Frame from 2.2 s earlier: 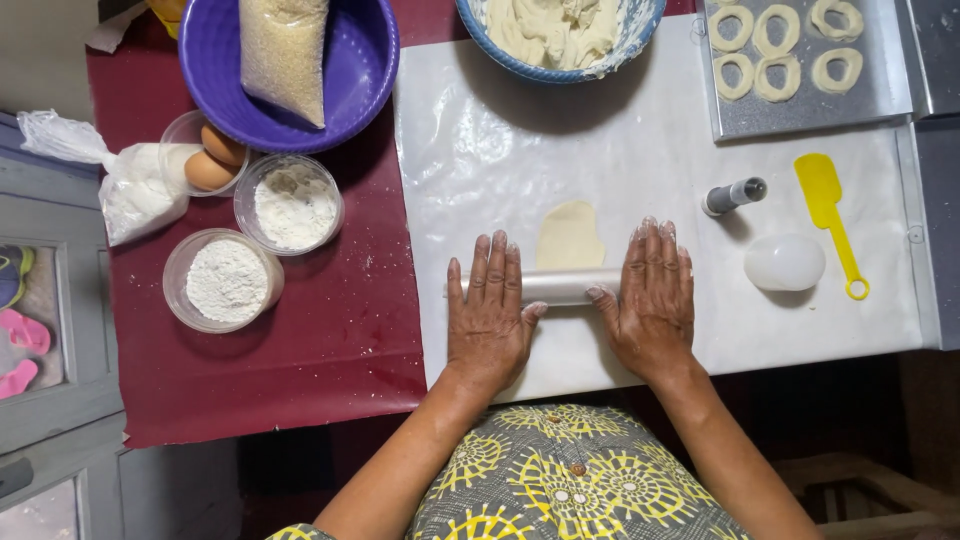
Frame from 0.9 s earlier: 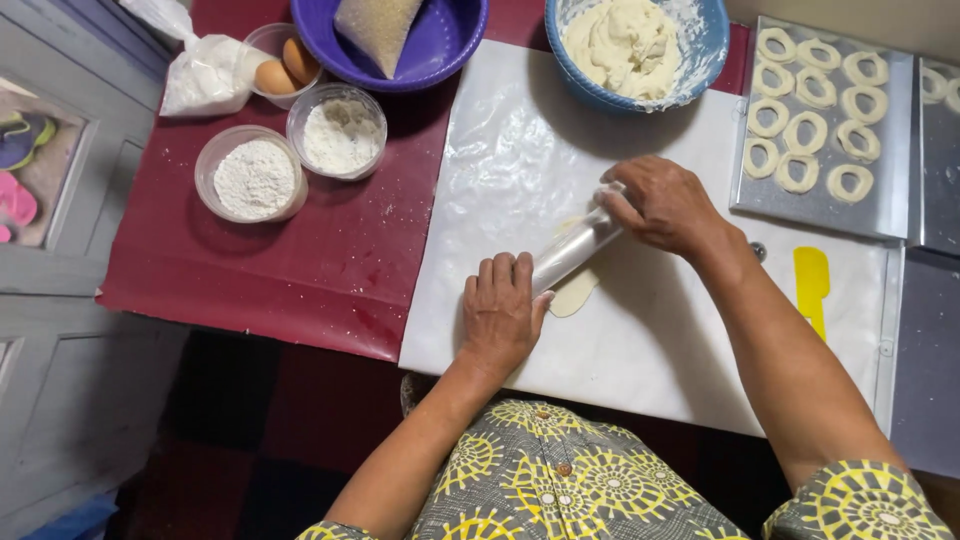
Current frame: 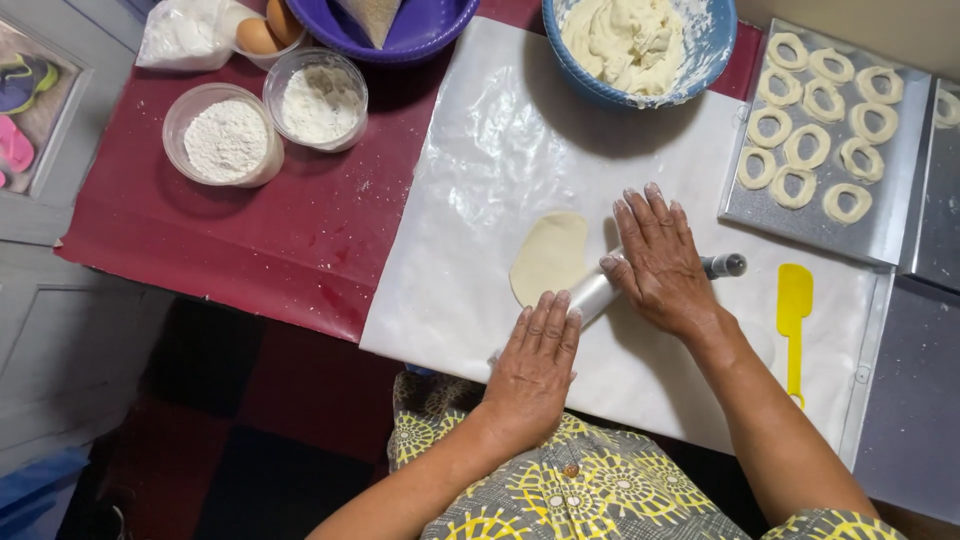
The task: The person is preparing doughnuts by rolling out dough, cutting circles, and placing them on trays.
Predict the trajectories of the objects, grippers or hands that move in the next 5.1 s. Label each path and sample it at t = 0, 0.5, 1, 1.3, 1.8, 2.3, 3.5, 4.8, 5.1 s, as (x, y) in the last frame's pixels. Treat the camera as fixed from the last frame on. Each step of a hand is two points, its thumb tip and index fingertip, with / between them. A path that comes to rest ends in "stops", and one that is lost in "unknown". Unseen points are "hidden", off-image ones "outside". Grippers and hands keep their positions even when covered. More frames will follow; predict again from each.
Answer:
plastic-wrapped rolling pin: (588, 297) (581, 296) (564, 315) (559, 268) (574, 227) (543, 280) (590, 255) (534, 356) (526, 337)
piece of dough: (549, 258) (549, 258) (549, 258) (567, 245) (552, 265) (551, 263) (559, 283) stops
left hand: (580, 371)/(569, 307) (521, 324)/(548, 271) (529, 340)/(519, 278) (548, 262)/(545, 198) (574, 156)/(555, 110) (532, 279)/(517, 213) (608, 199)/(608, 143) (474, 359)/(492, 313) (478, 361)/(476, 310)
right hand: (606, 257)/(621, 203) (623, 325)/(618, 273) (578, 362)/(631, 313) (587, 281)/(645, 243) (618, 183)/(669, 156) (581, 284)/(641, 251) (618, 245)/(675, 229) (589, 398)/(604, 351) (598, 366)/(598, 312)

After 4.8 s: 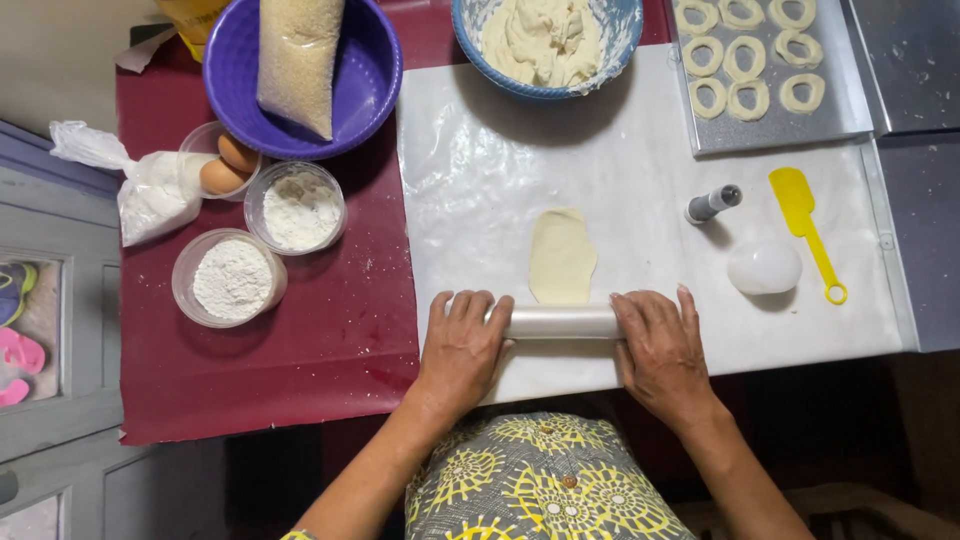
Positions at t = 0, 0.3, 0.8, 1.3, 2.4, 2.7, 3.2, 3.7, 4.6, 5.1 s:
plastic-wrapped rolling pin: (559, 322) (545, 308) (532, 269) (508, 232) (563, 290) (559, 280) (589, 221) (595, 178) (424, 233) (392, 242)
piece of dough: (561, 258) (561, 258) (542, 230) (563, 259) (560, 237) (560, 237) (561, 266) (556, 255) stops
left hand: (507, 346)/(507, 298) (511, 346)/(492, 301) (532, 313)/(494, 253) (479, 210)/(444, 173) (503, 277)/(529, 250) (522, 294)/(532, 244) (590, 195)/(582, 142) (583, 207)/(571, 176) (451, 250)/(411, 242) (428, 253)/(373, 241)
right hand: (623, 342)/(619, 294) (620, 310)/(601, 262) (551, 263)/(561, 190) (513, 167)/(524, 142) (612, 333)/(620, 286) (573, 357)/(620, 303) (620, 212)/(656, 177) (636, 120)/(643, 126) (773, 283)/(801, 263) (745, 271)/(805, 241)

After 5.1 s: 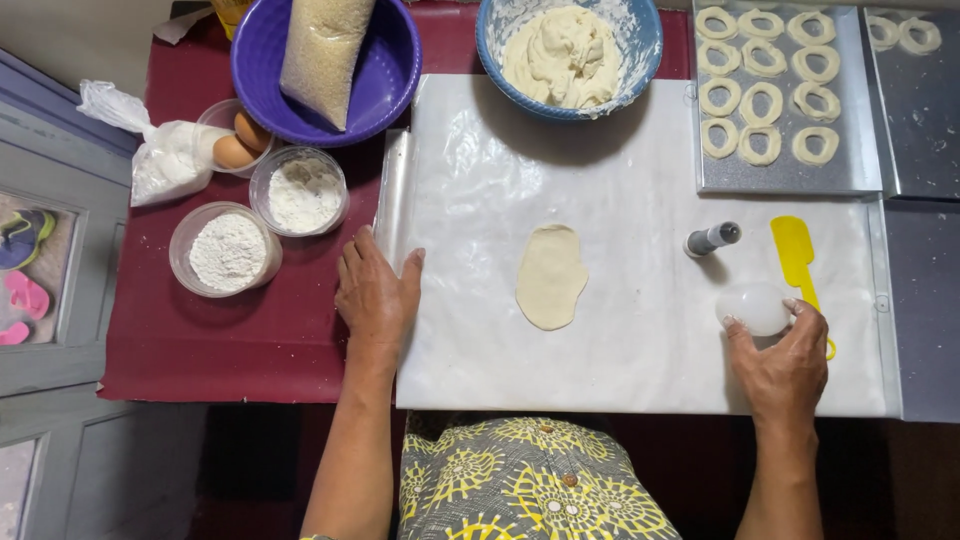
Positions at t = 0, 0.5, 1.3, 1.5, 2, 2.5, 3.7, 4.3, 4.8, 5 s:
translucent white plastic cup: (754, 307) (618, 285) (536, 268) stops
left hand: (420, 256)/(368, 236) (481, 262)/(467, 222) (484, 259)/(468, 223) (486, 260)/(470, 224) (489, 262)/(475, 225) stops
right hand: (730, 323)/(792, 302) (612, 311)/(646, 257) (540, 300)/(548, 243) (576, 260)/(581, 225) (551, 307)/(528, 249) (553, 302)/(528, 249) (530, 291)/(563, 251) (561, 291)/(517, 259) (549, 305)/(527, 247) (578, 286)/(516, 271)

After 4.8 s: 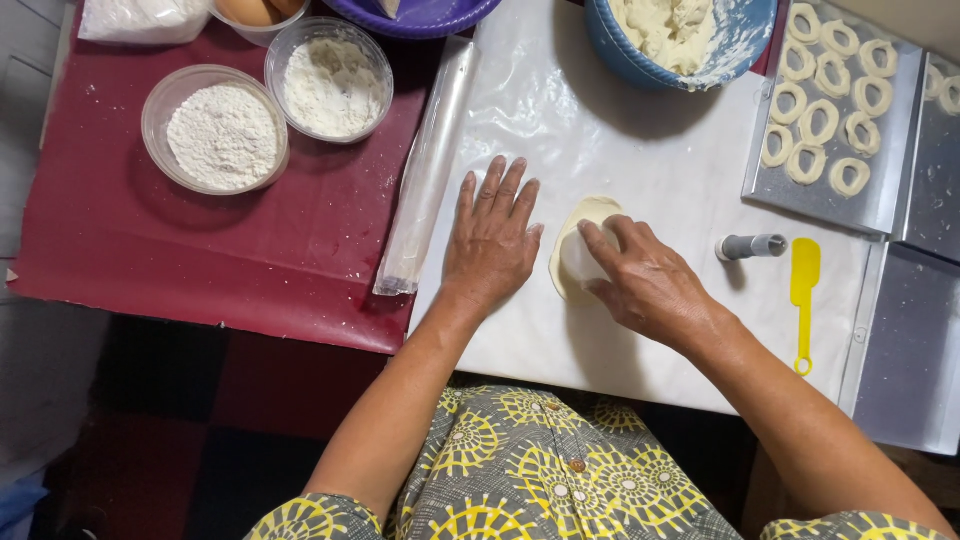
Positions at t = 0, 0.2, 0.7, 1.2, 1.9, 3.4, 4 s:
translucent white plastic cup: (588, 252) (586, 251) (591, 249) (592, 253) (724, 314) hidden hidden
small grey tube cutter: (751, 246) (751, 246) (751, 246) (751, 246) (751, 246) (603, 253) (599, 255)
right hand: (596, 290)/(587, 224) (631, 277)/(569, 247) (576, 272)/(614, 215) (624, 277)/(569, 235) (706, 343)/(728, 280) (614, 265)/(620, 237) (608, 267)/(612, 238)

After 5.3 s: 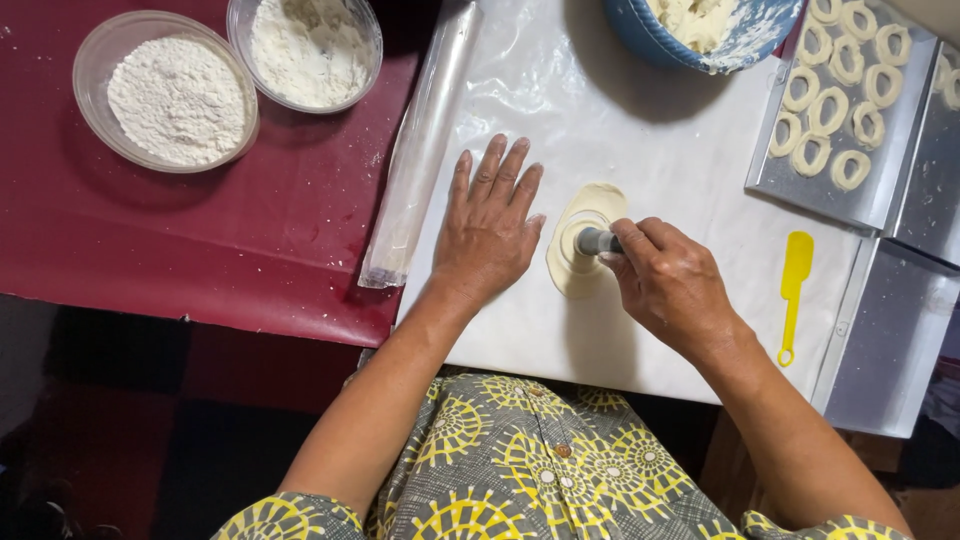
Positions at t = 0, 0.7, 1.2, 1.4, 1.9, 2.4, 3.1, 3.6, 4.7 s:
small grey tube cutter: (603, 241) (601, 241) (624, 235) (718, 239) (711, 249) (758, 250) stops
right hand: (612, 258)/(615, 232) (609, 260)/(610, 228) (648, 260)/(643, 225) (733, 262)/(740, 228) (700, 241)/(701, 228) (598, 246)/(596, 235) (616, 242)/(610, 233) (592, 241)/(598, 229) (620, 212)/(635, 198)

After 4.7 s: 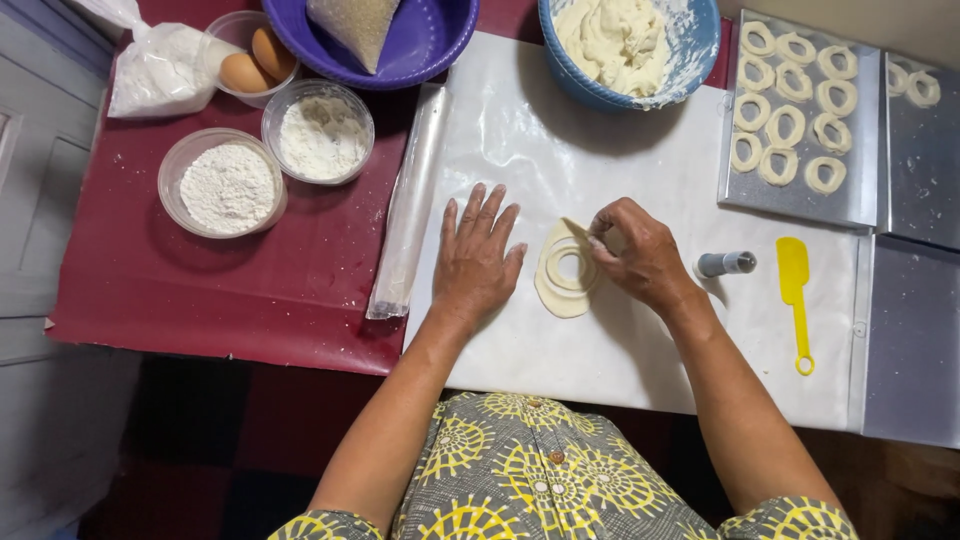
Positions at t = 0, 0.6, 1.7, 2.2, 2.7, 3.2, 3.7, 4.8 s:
piece of dough: (564, 268) (564, 320) hidden (513, 282) (515, 269) hidden hidden (475, 273)
left hand: (523, 250)/(515, 209) (537, 280)/(536, 249) (558, 337)/(572, 295) (515, 270)/(528, 262) (520, 262)/(524, 245) (496, 294)/(527, 234) (528, 287)/(513, 274) (569, 255)/(565, 249)
right hand: (589, 245)/(598, 230) (582, 344)/(585, 326) (584, 325)/(585, 314) (581, 332)/(580, 323) (573, 328)/(572, 323) (578, 328)/(578, 322) (600, 302)/(596, 294) (586, 258)/(584, 248)

